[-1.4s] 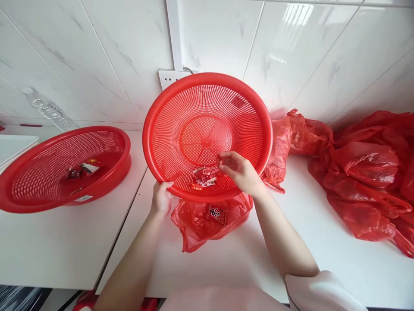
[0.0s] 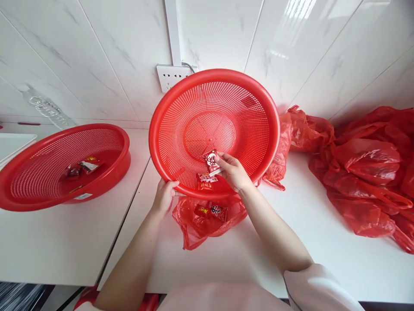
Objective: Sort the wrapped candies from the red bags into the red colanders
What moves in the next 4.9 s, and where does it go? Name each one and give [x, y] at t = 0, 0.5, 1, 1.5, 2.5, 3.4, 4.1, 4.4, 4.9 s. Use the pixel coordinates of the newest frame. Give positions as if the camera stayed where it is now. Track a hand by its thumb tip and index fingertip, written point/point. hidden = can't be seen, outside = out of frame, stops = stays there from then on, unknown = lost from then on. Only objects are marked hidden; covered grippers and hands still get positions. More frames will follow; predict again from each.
small red colander: [212, 135] [201, 138] [200, 139] [205, 139] stops
red and white candy with face print: [212, 162] [219, 162] [217, 172] [216, 204] stops
orange-red candy with gold lettering: [206, 186] [206, 186] [206, 186] [208, 182] [211, 177] [217, 165] [210, 173] [212, 165] [205, 172]
right hand: [214, 159]/[211, 156] [219, 159]/[213, 155] [213, 176]/[208, 166] [202, 186]/[196, 179] [215, 172]/[210, 170] [213, 169]/[212, 158] [205, 180]/[202, 174] [211, 169]/[204, 163] [209, 174]/[207, 165]

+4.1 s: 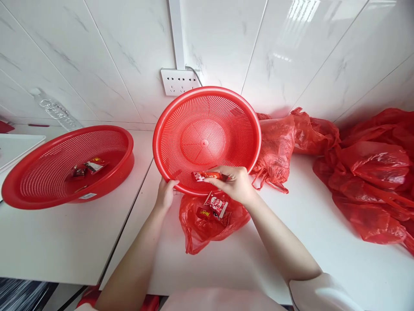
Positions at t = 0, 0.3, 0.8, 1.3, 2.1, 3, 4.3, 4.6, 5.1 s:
small red colander: [206, 142] [206, 141] [206, 141] [204, 142] [194, 144] [201, 142] [208, 146] stops
orange-red candy with gold lettering: [213, 175] [215, 166] [207, 173] [207, 174] [209, 173] [209, 204] hidden hidden hidden
small red candy with gold print: hidden hidden hidden hidden hidden [216, 171] [222, 166] [227, 161] [222, 164]
left hand: [178, 179]/[179, 172] [179, 179]/[178, 171] [179, 179]/[178, 171] [179, 179]/[177, 170] [174, 177]/[171, 168] [178, 179]/[175, 171] [179, 179]/[177, 169] stops
right hand: [208, 181]/[205, 175] [214, 170]/[207, 165] [212, 175]/[210, 166] [216, 171]/[207, 167] [219, 170]/[208, 164] [225, 170]/[216, 169] [222, 165]/[218, 159] [234, 148]/[213, 155] [221, 163]/[207, 163]

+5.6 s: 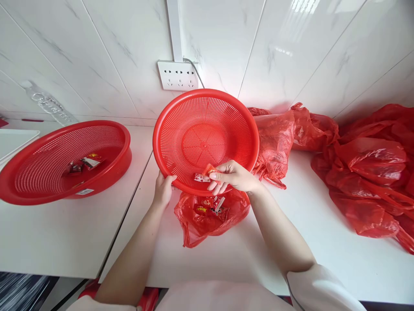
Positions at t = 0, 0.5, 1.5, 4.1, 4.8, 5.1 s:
small red colander: [206, 143] [208, 142] [199, 143] [185, 143] stops
large red colander: [65, 162] [65, 162] [65, 162] [30, 224] [49, 180] [57, 173]
pink and white patterned candy: [201, 178] [200, 177] [216, 207] hidden [219, 200] [219, 200]
right hand: [212, 176]/[205, 180] [199, 184]/[198, 173] [220, 213]/[210, 201] [167, 219]/[164, 195] [107, 212]/[109, 177] unknown

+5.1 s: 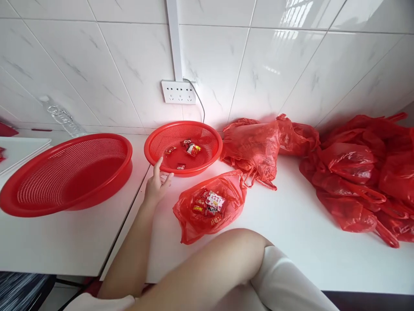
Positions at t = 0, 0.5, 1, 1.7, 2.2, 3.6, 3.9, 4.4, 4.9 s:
orange-red candy with gold lettering: hidden hidden hidden hidden [205, 189] [224, 181] [219, 184] [226, 187] [236, 197]
left hand: [171, 176]/[161, 159] [173, 175]/[163, 158] [174, 174]/[163, 159] [186, 190]/[181, 180] [187, 190]/[188, 192] [226, 194]/[234, 202] [223, 196]/[230, 209] [226, 198]/[235, 198] [234, 209]/[238, 217]

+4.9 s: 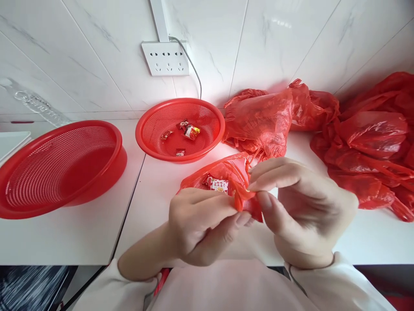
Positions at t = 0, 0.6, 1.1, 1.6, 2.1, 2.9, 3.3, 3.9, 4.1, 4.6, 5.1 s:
orange-red candy with gold lettering: [246, 199] [239, 198] [234, 194] [230, 198] [235, 206] [237, 204] [237, 204] [239, 203] [241, 200] stops
left hand: [244, 215]/[251, 227] [246, 206]/[220, 225] [235, 204]/[226, 208] [219, 198]/[225, 208] [226, 210]/[229, 215] [217, 210]/[230, 215] [217, 206]/[227, 214] [219, 204]/[225, 213] [222, 201]/[224, 218] [224, 201]/[217, 221] [216, 200]/[213, 225]
right hand: [251, 200]/[253, 199] [248, 211]/[250, 207] [244, 206]/[244, 206] [244, 207]/[238, 197] [252, 207]/[245, 200] [260, 204]/[251, 197] [261, 202]/[252, 201] [264, 206]/[256, 202] [266, 201]/[257, 200] [274, 205]/[261, 202] [273, 199]/[259, 196]

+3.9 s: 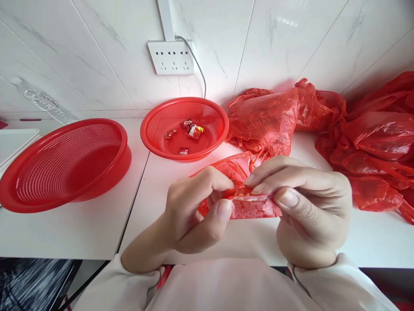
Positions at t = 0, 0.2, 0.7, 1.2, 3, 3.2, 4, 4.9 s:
orange-red candy with gold lettering: [249, 198] [250, 195] [252, 194] [249, 192] [251, 187] [245, 182] [226, 171] [231, 188]
left hand: [228, 199]/[234, 208] [232, 196]/[232, 214] [234, 196]/[225, 217] [226, 194]/[221, 220] [222, 188]/[224, 218] [222, 178]/[226, 205] [234, 183]/[232, 187] [244, 212]/[247, 238]
right hand: [275, 201]/[267, 197] [276, 196]/[267, 195] [286, 200]/[272, 197] [285, 194]/[270, 192] [280, 182]/[267, 178] [278, 181]/[256, 184] [246, 178]/[244, 165] [251, 211]/[244, 192]

